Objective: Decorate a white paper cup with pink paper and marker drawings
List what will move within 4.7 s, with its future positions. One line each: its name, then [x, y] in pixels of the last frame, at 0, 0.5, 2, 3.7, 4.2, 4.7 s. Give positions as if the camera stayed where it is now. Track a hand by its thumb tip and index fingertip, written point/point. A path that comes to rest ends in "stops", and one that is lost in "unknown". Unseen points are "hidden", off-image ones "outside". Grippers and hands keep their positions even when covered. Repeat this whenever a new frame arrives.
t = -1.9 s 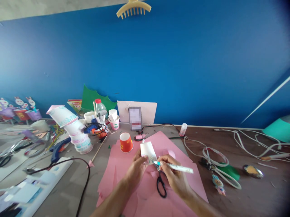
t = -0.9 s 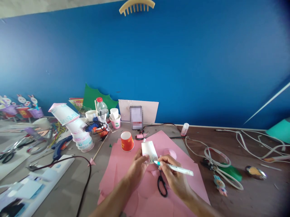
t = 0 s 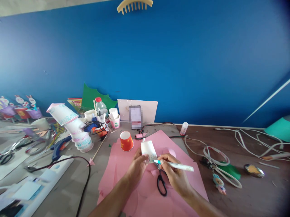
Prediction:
white marker with teal collar: [174, 166] [174, 165] [175, 165] [177, 160] [176, 161] [175, 162]
right hand: [161, 159]/[158, 164] [161, 159]/[160, 165] [162, 158]/[159, 163] [164, 153]/[162, 155] [164, 155]/[161, 158] [163, 156]/[160, 159]

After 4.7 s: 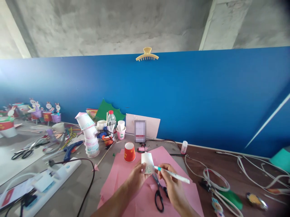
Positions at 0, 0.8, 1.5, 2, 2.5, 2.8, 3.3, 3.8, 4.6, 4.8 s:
right hand: [162, 167]/[159, 171] [162, 167]/[159, 170] [161, 169]/[158, 171] [161, 169]/[158, 171] [161, 169]/[157, 172] [161, 169]/[158, 171] [160, 168]/[158, 172] [160, 169]/[157, 172] [159, 171]/[157, 175] [159, 172]/[156, 177]

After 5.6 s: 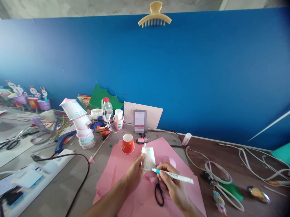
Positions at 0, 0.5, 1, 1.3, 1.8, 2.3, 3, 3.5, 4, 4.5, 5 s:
right hand: [160, 168]/[157, 174] [159, 169]/[157, 175] [161, 166]/[158, 171] [162, 166]/[159, 170] [162, 165]/[158, 170] [162, 166]/[158, 171] [162, 166]/[159, 170] [164, 163]/[161, 167] stops

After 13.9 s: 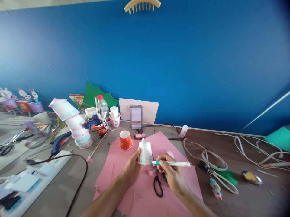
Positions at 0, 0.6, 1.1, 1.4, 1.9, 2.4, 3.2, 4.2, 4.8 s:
white marker with teal collar: [172, 163] [172, 163] [171, 164] [172, 164] [172, 164] [172, 164] [172, 162] [176, 158] [175, 159]
right hand: [159, 159]/[157, 163] [160, 158]/[158, 162] [159, 158]/[157, 162] [158, 159]/[158, 164] [159, 159]/[157, 162] [158, 159]/[157, 163] [160, 158]/[159, 161] [166, 151]/[163, 153] [167, 150]/[162, 145]

